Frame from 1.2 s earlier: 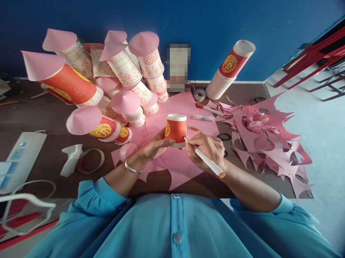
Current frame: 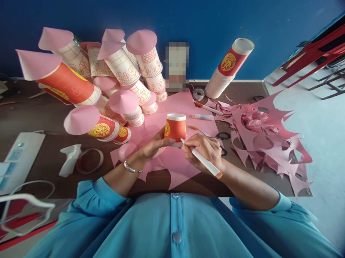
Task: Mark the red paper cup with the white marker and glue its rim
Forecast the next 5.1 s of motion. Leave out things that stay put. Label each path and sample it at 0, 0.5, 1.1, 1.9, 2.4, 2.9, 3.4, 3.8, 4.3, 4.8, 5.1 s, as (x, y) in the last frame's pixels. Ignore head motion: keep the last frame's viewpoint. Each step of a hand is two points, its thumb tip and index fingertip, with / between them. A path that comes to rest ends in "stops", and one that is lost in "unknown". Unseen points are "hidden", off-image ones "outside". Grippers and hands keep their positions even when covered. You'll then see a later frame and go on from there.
left hand: (179, 140)/(184, 129) (179, 139)/(186, 127) (179, 140)/(184, 127) (177, 139)/(182, 127) (171, 133)/(179, 121) (168, 128)/(179, 119) (168, 128)/(181, 122) (167, 128)/(178, 131) (169, 130)/(181, 122) (171, 130)/(182, 123) (172, 131)/(183, 123)

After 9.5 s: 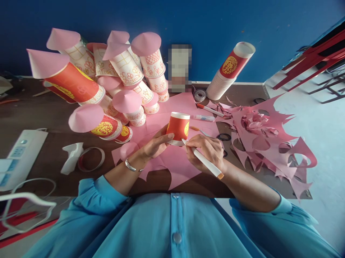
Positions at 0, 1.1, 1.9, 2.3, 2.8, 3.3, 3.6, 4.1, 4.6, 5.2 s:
left hand: (176, 133)/(185, 121) (175, 134)/(185, 125) (173, 132)/(184, 124) (174, 131)/(184, 125) (173, 131)/(183, 124) (174, 131)/(182, 127) (175, 131)/(184, 122) (173, 131)/(183, 127) (174, 131)/(180, 133) (169, 128)/(178, 123)

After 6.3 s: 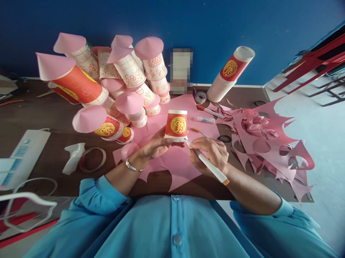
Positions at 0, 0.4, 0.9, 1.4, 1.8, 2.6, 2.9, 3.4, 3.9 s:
left hand: (178, 139)/(183, 125) (182, 143)/(184, 134) (184, 142)/(188, 134) (184, 143)/(187, 136) (183, 143)/(187, 134) stops

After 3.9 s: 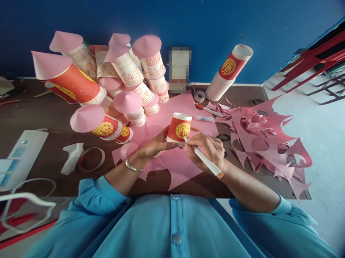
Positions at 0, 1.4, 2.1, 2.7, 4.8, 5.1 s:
white marker with orange end: (205, 159) (207, 159) (206, 159) (205, 122) (207, 163) (208, 163)
left hand: (183, 145)/(185, 133) (179, 142)/(184, 134) (181, 142)/(184, 133) (176, 138)/(181, 128) (177, 138)/(182, 137) (176, 141)/(179, 135)
right hand: (188, 141)/(187, 147) (190, 141)/(188, 146) (190, 140)/(189, 147) (199, 114)/(189, 103) (189, 145)/(188, 149) (189, 145)/(187, 148)

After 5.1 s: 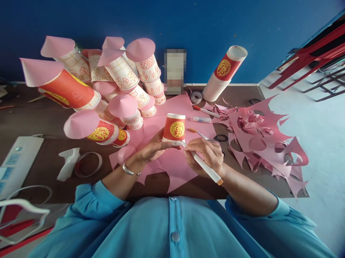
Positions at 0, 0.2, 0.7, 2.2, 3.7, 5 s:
left hand: (173, 143)/(177, 137) (178, 145)/(182, 142) (181, 144)/(183, 135) (179, 146)/(184, 132) stops

